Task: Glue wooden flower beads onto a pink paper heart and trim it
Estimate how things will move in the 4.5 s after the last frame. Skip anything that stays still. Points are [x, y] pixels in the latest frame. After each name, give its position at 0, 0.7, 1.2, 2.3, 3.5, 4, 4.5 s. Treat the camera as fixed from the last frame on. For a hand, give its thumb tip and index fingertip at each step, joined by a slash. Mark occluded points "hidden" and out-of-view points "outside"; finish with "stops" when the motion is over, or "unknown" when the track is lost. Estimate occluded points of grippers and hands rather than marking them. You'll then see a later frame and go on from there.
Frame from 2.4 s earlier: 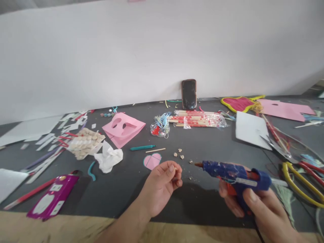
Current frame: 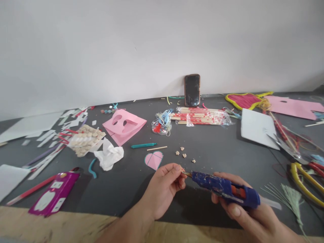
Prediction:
right hand: [227, 205]/[216, 177] [227, 204]/[216, 177] [226, 204]/[216, 177] [232, 199]/[217, 175] [229, 200]/[216, 179] [229, 197]/[217, 177] [227, 199]/[216, 179]

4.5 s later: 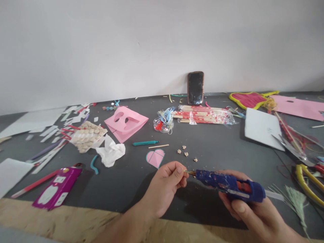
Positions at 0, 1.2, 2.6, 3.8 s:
blue hot glue gun: [230, 186] [235, 186] [308, 177] [256, 174]
right hand: [230, 199]/[219, 179] [234, 199]/[224, 177] [312, 184]/[273, 162] [199, 161]/[193, 162]

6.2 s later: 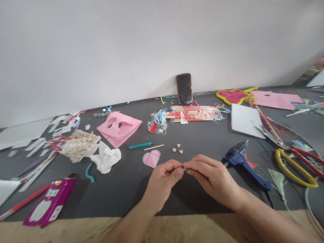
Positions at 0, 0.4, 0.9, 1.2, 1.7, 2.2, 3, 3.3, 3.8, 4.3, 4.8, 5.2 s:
left hand: [184, 167]/[185, 175] [183, 167]/[185, 175] [184, 167]/[185, 175] [183, 167]/[185, 175] [185, 168]/[185, 175] [185, 167]/[186, 174] [183, 167]/[183, 179] [183, 167]/[183, 178] [184, 169]/[185, 176] [185, 169]/[186, 173] [180, 169]/[184, 170] [177, 166]/[182, 164]
right hand: [190, 170]/[182, 168] [190, 170]/[181, 168] [190, 170]/[181, 167] [190, 169]/[185, 165] [190, 170]/[184, 172] [190, 170]/[185, 172] [191, 171]/[186, 172] [191, 171]/[186, 173] [191, 171]/[185, 172] [192, 170]/[184, 167] [212, 166]/[201, 163] [253, 197]/[240, 189]

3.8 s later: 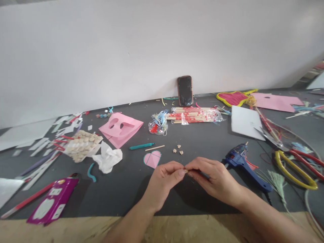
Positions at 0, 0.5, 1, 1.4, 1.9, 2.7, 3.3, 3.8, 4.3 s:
blue hot glue gun: [241, 161] [241, 161] [241, 161] [241, 161] [241, 161] [244, 166] [220, 159] [219, 162] [216, 167]
left hand: [184, 169]/[186, 176] [185, 170]/[186, 173] [180, 170]/[184, 171] [177, 167]/[183, 165] [181, 169]/[184, 165] [186, 164]/[184, 165] [173, 155]/[175, 159] [176, 156]/[177, 162] [176, 159]/[176, 161]
right hand: [191, 171]/[185, 172] [192, 171]/[185, 168] [211, 167]/[201, 164] [252, 198]/[240, 190] [213, 180]/[202, 175] [245, 171]/[244, 157] [221, 163]/[210, 163] [222, 170]/[210, 157] [219, 178]/[207, 161]

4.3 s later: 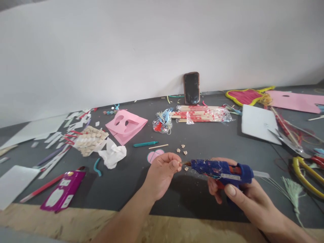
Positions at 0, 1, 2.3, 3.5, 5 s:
blue hot glue gun: [224, 173] [222, 171] [222, 172] [223, 172] [243, 153]
left hand: [179, 160]/[179, 162] [179, 159]/[178, 164] [179, 160]/[178, 164] [179, 160]/[179, 164] [173, 155]/[173, 160]
right hand: [226, 184]/[213, 165] [225, 182]/[211, 164] [223, 182]/[213, 180] [222, 184]/[213, 164] [233, 159]/[234, 143]

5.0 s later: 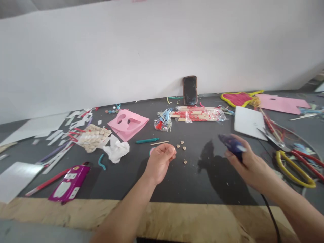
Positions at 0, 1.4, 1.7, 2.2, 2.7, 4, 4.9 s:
wooden flower bead: [185, 162] [196, 156] [193, 159] stops
left hand: [175, 147]/[175, 152] [186, 156]/[183, 161] [188, 160]/[185, 165] [189, 160]/[186, 165] [190, 161]/[187, 164] stops
right hand: [226, 152]/[227, 139] [196, 155]/[197, 156] [194, 160]/[194, 161] [191, 161]/[193, 163] stops

